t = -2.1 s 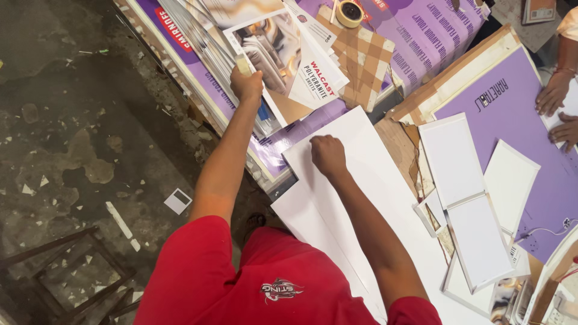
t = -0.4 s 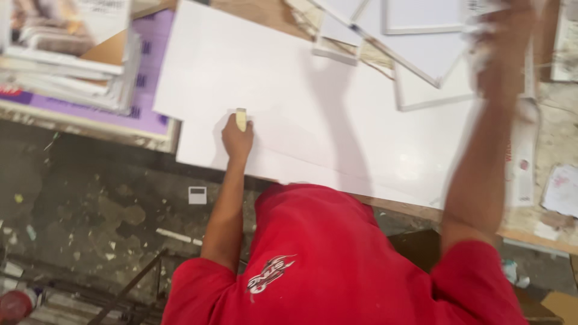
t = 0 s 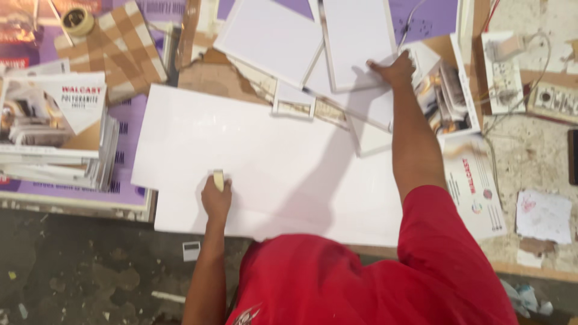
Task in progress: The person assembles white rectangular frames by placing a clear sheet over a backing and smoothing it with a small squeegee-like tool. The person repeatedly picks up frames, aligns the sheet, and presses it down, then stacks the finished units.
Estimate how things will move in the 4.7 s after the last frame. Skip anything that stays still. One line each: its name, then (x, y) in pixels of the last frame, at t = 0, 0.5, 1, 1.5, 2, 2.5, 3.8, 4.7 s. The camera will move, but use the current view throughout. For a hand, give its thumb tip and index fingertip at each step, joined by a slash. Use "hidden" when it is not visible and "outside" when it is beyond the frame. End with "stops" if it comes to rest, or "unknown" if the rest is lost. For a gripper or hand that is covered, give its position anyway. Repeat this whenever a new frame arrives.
blue and cream squeegee-like tool: (219, 184) (222, 177) (225, 199) (226, 189) (283, 162) (220, 154) (182, 176) (180, 117)
white two-panel frame: (359, 32) outside (299, 64) (296, 162) (288, 142) (288, 142) (280, 170) (261, 169)
left hand: (229, 180)/(221, 180) (231, 176)/(221, 177) (232, 178)/(230, 184) (225, 183)/(221, 178) (285, 170)/(278, 157) (223, 162)/(212, 151) (193, 183)/(202, 175) (180, 125)/(176, 120)
right hand: (367, 65)/(410, 47) (373, 71)/(398, 62) (358, 124)/(357, 112) (377, 167)/(372, 150) (282, 140)/(279, 124) (286, 138)/(280, 123) (241, 165)/(245, 144) (249, 177)/(267, 138)

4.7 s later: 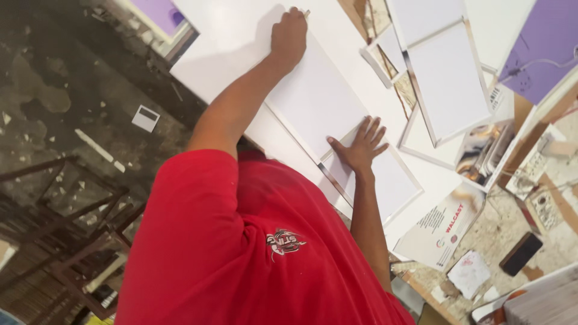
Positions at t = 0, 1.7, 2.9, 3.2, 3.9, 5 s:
blue and cream squeegee-like tool: (304, 15) (258, 97) (262, 68) (267, 60) (278, 83) (300, 23)
white two-panel frame: (341, 143) hidden (366, 128) (351, 128) stops
left hand: (297, 25)/(297, 15) (258, 86)/(260, 78) (263, 71)/(262, 57) (264, 67)/(267, 51) (281, 85)/(288, 69) (292, 22)/(298, 16)

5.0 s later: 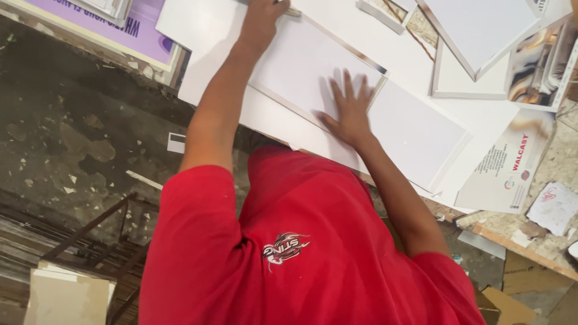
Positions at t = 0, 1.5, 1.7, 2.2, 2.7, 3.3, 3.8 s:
blue and cream squeegee-like tool: (285, 11) hidden (249, 52) (375, 96) (304, 53) (362, 57) (392, 114)
white two-panel frame: (359, 108) (359, 108) (359, 108) (359, 108) (370, 107) (328, 73) (326, 77)
right hand: (319, 115)/(336, 82) (307, 102)/(335, 61) (339, 124)/(386, 89) (353, 139)/(391, 95) (433, 143)/(470, 149) (388, 135)/(419, 128) (384, 147)/(417, 121)

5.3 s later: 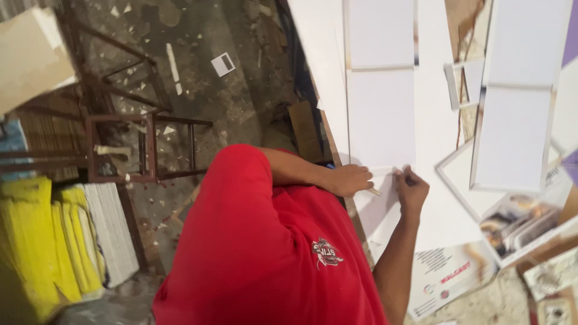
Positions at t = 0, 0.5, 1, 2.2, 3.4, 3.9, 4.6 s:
blue and cream squeegee-like tool: (359, 183) (397, 155) (353, 160) (376, 73) outside outside outside
white two-panel frame: (382, 69) (384, 74) (381, 87) (391, 63) outside outside outside
white two-panel frame: (518, 88) (518, 88) (518, 88) (518, 88) (518, 88) (518, 88) (531, 57)
left hand: (359, 187)/(372, 184) (400, 171)/(406, 175) (347, 184)/(349, 186) (375, 80)/(381, 69) outside outside outside
right hand: (398, 173)/(402, 172) (415, 173)/(414, 182) (419, 183)/(425, 192) (415, 161)/(423, 162) outside (485, 100)/(490, 118) (500, 113)/(505, 157)

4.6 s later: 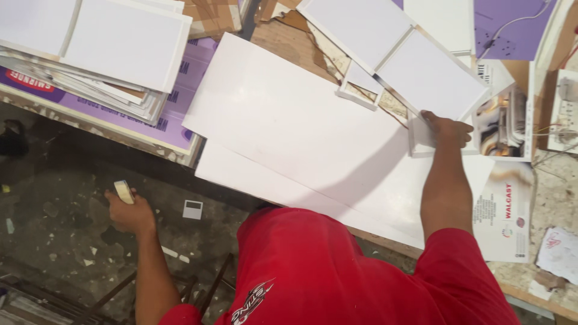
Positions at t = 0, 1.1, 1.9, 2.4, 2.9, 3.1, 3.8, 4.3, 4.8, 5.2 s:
blue and cream squeegee-like tool: (125, 194) (208, 204) (248, 196) (247, 194) (249, 194) (249, 194) (248, 194) (251, 194) (253, 194) (276, 205)
white two-panel frame: (396, 50) (385, 133) (345, 189) (347, 190) (348, 190) (349, 189) (347, 188) (348, 190) (351, 192) (345, 189)
left hand: (135, 191)/(108, 192) (216, 198)/(206, 194) (257, 194)/(241, 182) (258, 192)/(242, 180) (258, 191)/(242, 179) (259, 190)/(242, 178) (259, 191)/(242, 180) (259, 192)/(242, 181) (262, 192)/(244, 180) (280, 212)/(269, 195)
right hand: (425, 113)/(469, 133) (441, 218)/(442, 207) (428, 243)/(438, 242) (435, 252)/(438, 250) (439, 254)/(442, 253) (438, 253)/(441, 252) (430, 263)/(440, 248) (424, 268)/(443, 249) (421, 261)/(439, 249) (416, 251)/(438, 244)

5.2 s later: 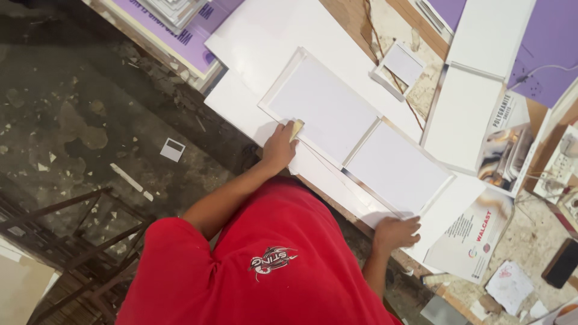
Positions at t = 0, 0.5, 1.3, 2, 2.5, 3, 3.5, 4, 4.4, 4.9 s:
blue and cream squeegee-like tool: (294, 132) (271, 123) (299, 116) (303, 117) (275, 167) (277, 155) (278, 90) (291, 128) (313, 178) (346, 146)
white two-panel frame: (361, 143) (366, 157) (394, 186) (396, 184) (396, 184) (366, 160) (366, 161) (363, 158) (363, 158) (352, 159)
left hand: (295, 139)/(290, 120) (276, 132)/(269, 118) (308, 120)/(321, 114) (312, 125)/(323, 121) (285, 178)/(294, 173) (286, 154)/(294, 145) (286, 90)/(296, 77) (301, 130)/(310, 118) (331, 185)/(336, 181) (350, 151)/(360, 139)
right hand: (395, 220)/(415, 220) (331, 165)/(349, 148) (331, 144)/(345, 126) (334, 144)/(347, 126) (337, 141)/(349, 122) (339, 90)/(359, 77) (350, 141)/(368, 127) (353, 142)/(368, 128) (368, 143)/(384, 133) (359, 156)/(376, 146)

